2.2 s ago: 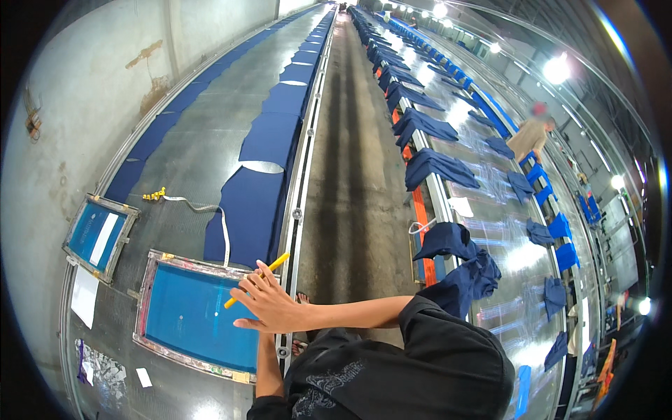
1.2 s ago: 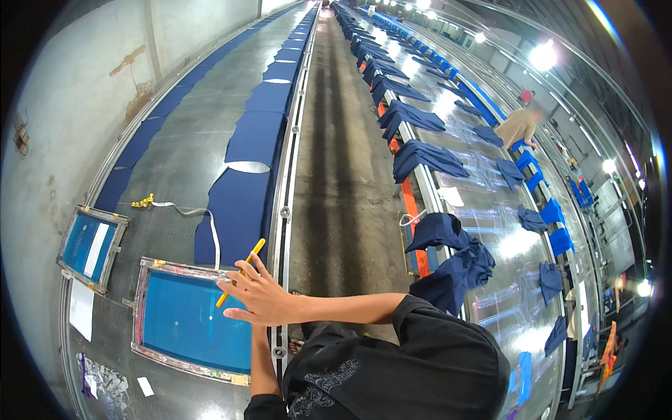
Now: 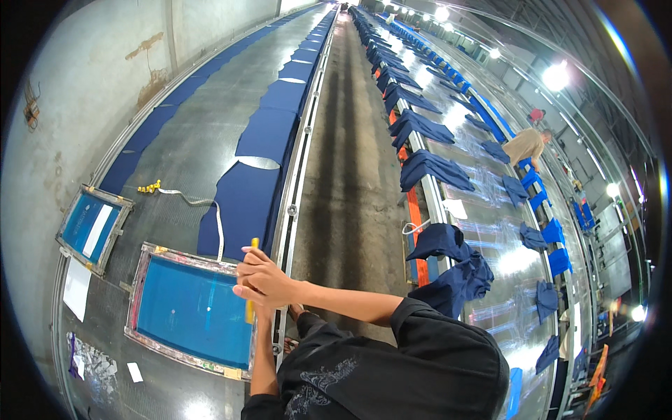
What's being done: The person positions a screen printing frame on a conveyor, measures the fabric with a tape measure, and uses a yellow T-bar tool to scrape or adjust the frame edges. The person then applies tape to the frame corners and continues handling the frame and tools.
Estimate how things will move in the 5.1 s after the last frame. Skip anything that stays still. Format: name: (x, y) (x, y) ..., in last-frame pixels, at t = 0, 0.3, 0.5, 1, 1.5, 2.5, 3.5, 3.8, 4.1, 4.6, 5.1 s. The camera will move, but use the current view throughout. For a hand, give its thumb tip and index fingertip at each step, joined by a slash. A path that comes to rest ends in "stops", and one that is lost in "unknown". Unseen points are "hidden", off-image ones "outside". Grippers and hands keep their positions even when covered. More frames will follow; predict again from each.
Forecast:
yellow T-handle socket wrench: (253, 280) (244, 271) (243, 270) (245, 264) (265, 264) (253, 295) (265, 302) (255, 295) (268, 299) (258, 299) (272, 301)
left hand: (260, 275)/(256, 270) (258, 271)/(252, 264) (263, 274)/(260, 268) (275, 276)/(257, 264) (291, 331)/(255, 314) (279, 329)/(243, 315) (267, 307)/(256, 316) (267, 306)/(274, 311) (294, 315)/(284, 308) (263, 307)/(251, 307) (274, 291)/(272, 291)
right hand: (236, 294)/(250, 291) (232, 272)/(244, 237) (253, 283)/(242, 266) (237, 288)/(231, 278) (264, 272)/(271, 266) (254, 308)/(259, 297) (269, 287)/(255, 287) (237, 264)/(228, 249) (267, 312)/(259, 277) (267, 309)/(253, 319) (263, 299)/(233, 310)

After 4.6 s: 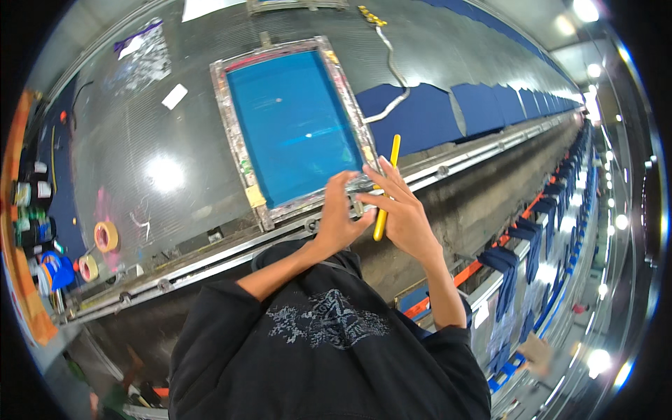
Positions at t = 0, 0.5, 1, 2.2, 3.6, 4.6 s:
yellow T-handle socket wrench: (384, 192) (387, 207) (391, 206) (460, 144) (435, 156) (407, 164)
left hand: (371, 199)/(364, 187) (383, 199)/(381, 197) (385, 192)/(384, 192) (315, 234)/(298, 198) (300, 240)/(295, 200) (304, 237)/(294, 198)
right hand: (383, 209)/(366, 200) (401, 203)/(373, 177) (407, 204)/(375, 183) (463, 135)/(460, 144) (436, 149)/(437, 160) (411, 160)/(416, 159)

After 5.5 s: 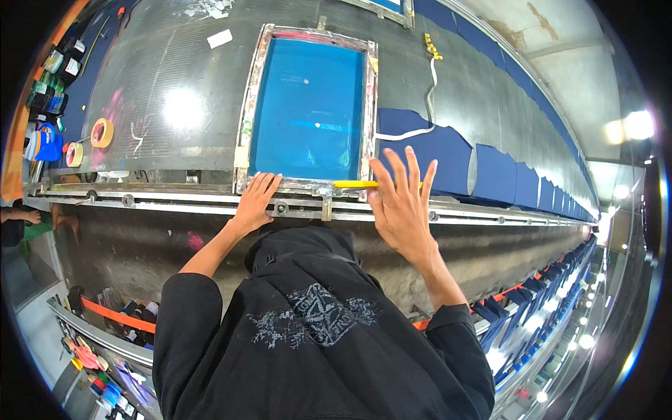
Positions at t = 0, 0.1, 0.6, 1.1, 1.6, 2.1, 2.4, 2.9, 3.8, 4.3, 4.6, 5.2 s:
yellow T-handle socket wrench: (374, 186) (372, 182) (380, 191) (387, 187) (354, 186) (343, 179) (334, 211) (332, 190) (230, 198) (228, 177) (231, 173) (339, 148)
left hand: (272, 216)/(281, 176) (272, 217)/(280, 176) (273, 218)/(280, 176) (273, 215)/(281, 173) (272, 218)/(280, 174) (272, 218)/(280, 175) (273, 218)/(281, 175) (272, 217)/(279, 175) (276, 207)/(281, 177) (276, 206)/(277, 182) (247, 176)/(243, 167) (328, 129)/(335, 136)
right hand: (370, 191)/(373, 162) (363, 186)/(378, 163) (377, 185)/(386, 167) (401, 182)/(393, 165) (366, 190)/(360, 170) (353, 189)/(340, 164) (318, 228)/(333, 221) (332, 192)/(334, 160) (276, 230)/(272, 186) (270, 218)/(270, 175) (317, 206)/(322, 185) (424, 186)/(375, 165)

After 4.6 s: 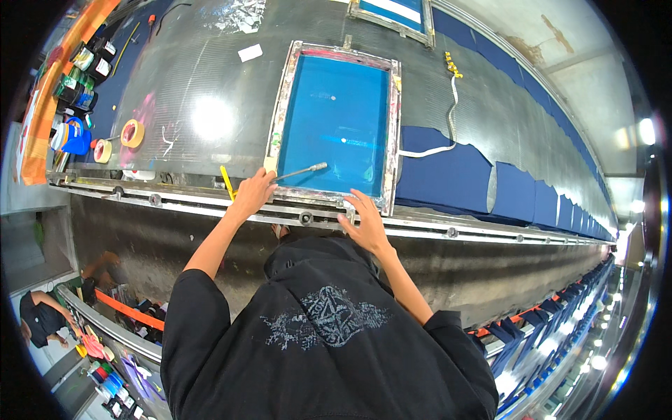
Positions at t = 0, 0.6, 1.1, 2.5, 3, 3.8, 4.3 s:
yellow T-handle socket wrench: (260, 182) (364, 161) (463, 216) (496, 229) (465, 238) (497, 274) (503, 255)
large blue screen printing frame: (335, 126) (335, 126) (335, 126) (335, 126) (335, 126) (359, 107) (360, 104)
left hand: (275, 186)/(271, 177) (355, 144)/(361, 151) (281, 173)/(274, 163) (339, 211)/(344, 194) (263, 165)/(249, 172) (265, 104)/(270, 115) (264, 104)/(273, 108)
right hand: (341, 218)/(347, 198) (443, 199)/(397, 179) (469, 209)/(460, 212) (519, 277)/(497, 239) (456, 238)/(446, 237) (495, 275)/(483, 269) (499, 253)/(482, 251)

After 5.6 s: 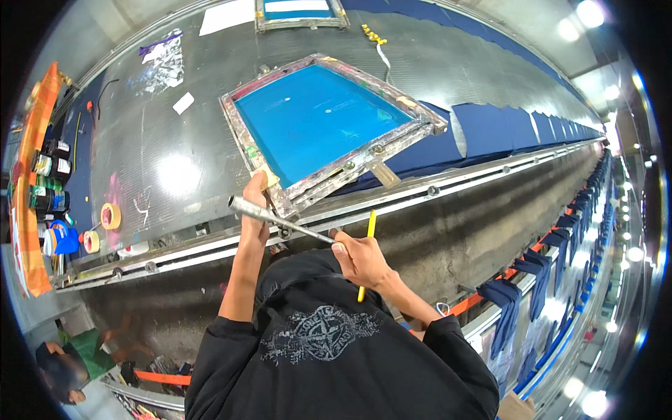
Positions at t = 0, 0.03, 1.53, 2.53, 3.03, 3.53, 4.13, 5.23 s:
yellow T-handle socket wrench: (328, 240) (326, 242) (351, 141) (356, 141) (357, 142) (380, 127) (407, 193) (377, 180)
large blue screen printing frame: (320, 124) (323, 122) (285, 143) stops
left hand: (257, 173)/(275, 174) (259, 171)/(277, 172) (244, 188)/(228, 194) (243, 186)/(226, 178) (244, 185)/(226, 177) (268, 199)/(246, 179) (286, 244)/(276, 206) (298, 244)/(281, 201)
right hand: (330, 253)/(340, 258) (331, 249)/(341, 255) (340, 149)/(357, 151) (345, 149)/(360, 139) (343, 148)/(358, 138) (370, 136)/(372, 131) (403, 191)/(411, 196) (384, 208)/(382, 174)

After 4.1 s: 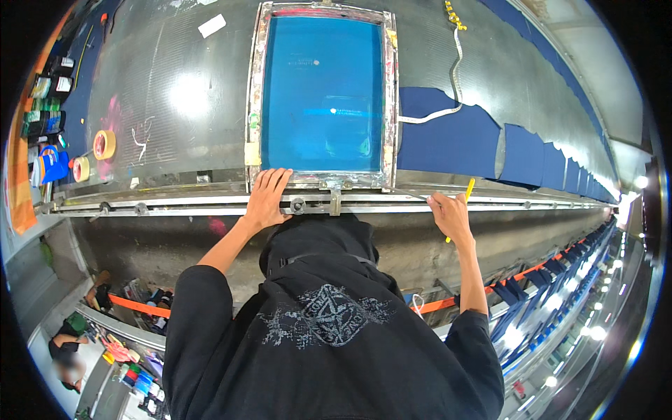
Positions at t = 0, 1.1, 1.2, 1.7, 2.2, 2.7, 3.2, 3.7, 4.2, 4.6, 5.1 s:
yellow T-handle socket wrench: (433, 201) (434, 224) (431, 226) (349, 225) (344, 213) (340, 228) (357, 184) (358, 196) (361, 167) (348, 178) (371, 196)
left hand: (291, 212)/(290, 171) (303, 216)/(298, 168) (313, 217)/(308, 173) (321, 210)/(317, 181) (323, 209)/(318, 179) unknown
right hand: (430, 198)/(436, 204) (434, 268)/(437, 212) (414, 278)/(433, 220) (366, 230)/(367, 223) (354, 216)/(353, 214) (339, 237)/(341, 226) (386, 174)/(366, 164) (362, 193)/(378, 181) (394, 150)/(374, 146) (369, 176)/(352, 155) (371, 159)/(377, 162)

